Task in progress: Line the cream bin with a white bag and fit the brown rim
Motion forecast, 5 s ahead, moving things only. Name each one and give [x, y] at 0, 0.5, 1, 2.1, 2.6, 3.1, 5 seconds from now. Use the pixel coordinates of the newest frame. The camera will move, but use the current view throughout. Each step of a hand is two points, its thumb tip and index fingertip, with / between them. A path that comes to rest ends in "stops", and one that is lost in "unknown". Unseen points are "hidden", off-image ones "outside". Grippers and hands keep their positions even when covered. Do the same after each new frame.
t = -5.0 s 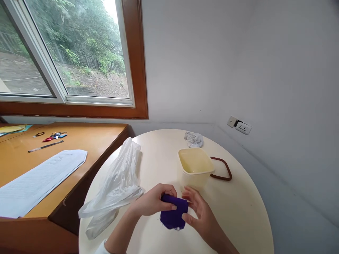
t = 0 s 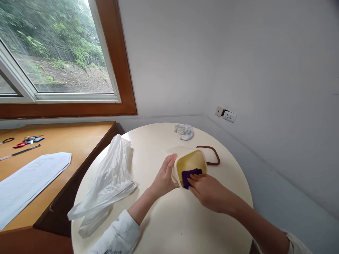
purple cloth: [190, 177] [190, 168] [175, 172] [175, 163] [180, 181] [186, 167] hidden
cream plastic bin: [189, 167] [184, 162] [179, 159] [182, 166] [183, 164] [187, 166] [183, 167]
left hand: [183, 181]/[177, 157] [175, 177]/[175, 147] [177, 176]/[163, 154] [176, 180]/[170, 156] [176, 179]/[169, 153] [177, 179]/[182, 154] [179, 180]/[174, 158]
right hand: [190, 187]/[188, 188] [196, 177]/[188, 172] [179, 178]/[173, 173] [172, 175]/[172, 178] [185, 192]/[180, 199] [185, 176]/[184, 180] [170, 172]/[168, 173]

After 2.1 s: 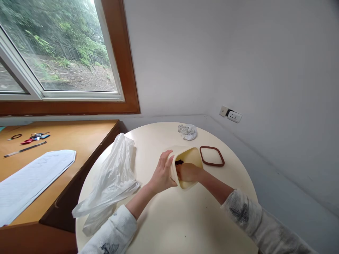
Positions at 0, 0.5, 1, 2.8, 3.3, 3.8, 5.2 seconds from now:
purple cloth: [179, 163] [186, 183] [190, 168] hidden [183, 178] [195, 173] [175, 164]
cream plastic bin: [186, 167] [188, 165] [192, 167] [188, 168] [188, 167] [185, 165] [181, 161]
left hand: [180, 181]/[175, 156] [180, 180]/[174, 154] [181, 180]/[187, 155] [183, 181]/[179, 158] [183, 183]/[177, 155] [182, 182]/[175, 150] [177, 175]/[166, 153]
right hand: [176, 176]/[176, 178] [191, 195]/[185, 202] [190, 177]/[189, 181] [174, 173]/[172, 173] [188, 185]/[183, 194] [203, 179]/[192, 175] [175, 177]/[175, 179]

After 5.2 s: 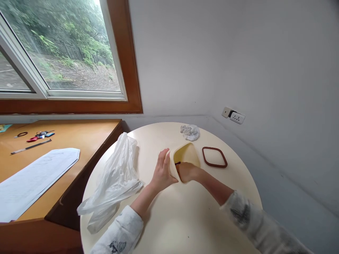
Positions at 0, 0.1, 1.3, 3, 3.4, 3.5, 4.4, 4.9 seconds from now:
purple cloth: [178, 164] [180, 164] [202, 173] [156, 156] [180, 162] [188, 157] [189, 144] [202, 169]
cream plastic bin: [185, 162] [182, 160] [176, 156] [171, 159] [171, 157] [172, 158] [175, 158] [172, 156]
left hand: [180, 175]/[171, 153] [181, 176]/[168, 152] [178, 172]/[161, 147] [174, 169]/[159, 148] [175, 171]/[159, 146] [175, 171]/[159, 146] [175, 172]/[161, 146] [174, 167]/[156, 145]
right hand: [178, 177]/[178, 179] [174, 177]/[172, 173] [209, 164]/[202, 164] [163, 154]/[155, 161] [183, 151]/[181, 160] [190, 146]/[189, 154] [194, 142]/[189, 142] [210, 158]/[205, 159]

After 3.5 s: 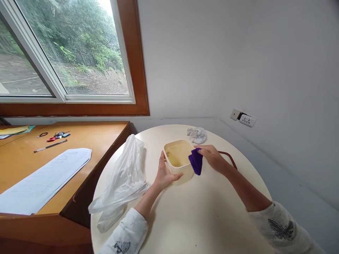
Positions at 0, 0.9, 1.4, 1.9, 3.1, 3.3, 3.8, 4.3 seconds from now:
purple cloth: [196, 161] [197, 147] [210, 174] [215, 164] [196, 202] [187, 212] [208, 187] [193, 176]
cream plastic bin: [180, 161] [182, 161] [180, 158] [178, 154] [174, 150] stops
brown square rim: [225, 161] [225, 161] [225, 161] [225, 161] [203, 194] [196, 199] [193, 198] [190, 200]
left hand: [182, 174]/[166, 149] [182, 175]/[168, 149] [182, 170]/[163, 147] [176, 164]/[156, 148] [183, 173]/[184, 170] [185, 181]/[184, 171] [183, 186]/[184, 171] [183, 185]/[184, 170]
right hand: [198, 150]/[197, 157] [202, 145]/[197, 145] [219, 162]/[214, 163] [217, 165]/[213, 159] [202, 206]/[194, 191] [193, 217]/[184, 201] [214, 183]/[208, 179] [193, 181]/[190, 171]

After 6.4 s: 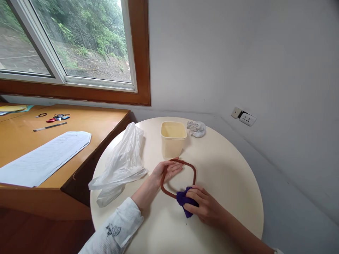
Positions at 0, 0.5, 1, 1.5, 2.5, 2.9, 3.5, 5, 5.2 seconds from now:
purple cloth: [186, 201] [188, 187] [183, 190] [191, 195] [207, 160] [208, 159] [209, 159] [217, 164] [220, 166]
brown square rim: [179, 179] [194, 176] [190, 178] [187, 176] [183, 179] [184, 181] [184, 181] [183, 178] [184, 178]
left hand: [175, 164]/[180, 158] [184, 169]/[184, 169] [181, 168]/[183, 166] [177, 167]/[180, 164] [177, 165]/[179, 164] [178, 165]/[180, 164] [178, 165]/[180, 165] [175, 160]/[178, 163] [175, 160]/[178, 163]
right hand: [195, 204]/[184, 208] [195, 189]/[184, 188] [190, 193]/[179, 192] [199, 200]/[193, 201] [211, 156]/[208, 154] [209, 157]/[209, 154] [209, 157]/[210, 152] [218, 164]/[217, 160] [221, 165]/[221, 160]

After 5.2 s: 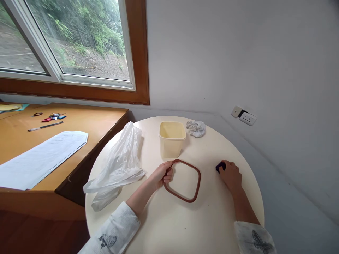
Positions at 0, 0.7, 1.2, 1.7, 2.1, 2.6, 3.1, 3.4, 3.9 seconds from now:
purple cloth: [220, 167] [228, 171] stops
brown square rim: [183, 181] [191, 173] [228, 170] stops
white plastic bag: [118, 165] [118, 165] [118, 165] [118, 165] [118, 165] [124, 166] [143, 188] [146, 183] [157, 184]
left hand: [174, 162]/[177, 164] [176, 161]/[179, 159] [178, 165]/[183, 167] [178, 175]/[173, 180] [136, 142]/[127, 140] [136, 158]/[138, 143] [150, 159]/[152, 159] [142, 168]/[147, 148] [144, 174]/[149, 174]
right hand: [221, 166]/[221, 161] [206, 168]/[205, 160] [241, 173]/[243, 168] [244, 170]/[248, 166] [240, 168]/[239, 163] [203, 173]/[199, 170] [150, 177]/[157, 161] [157, 188]/[149, 168] [177, 170]/[170, 160]

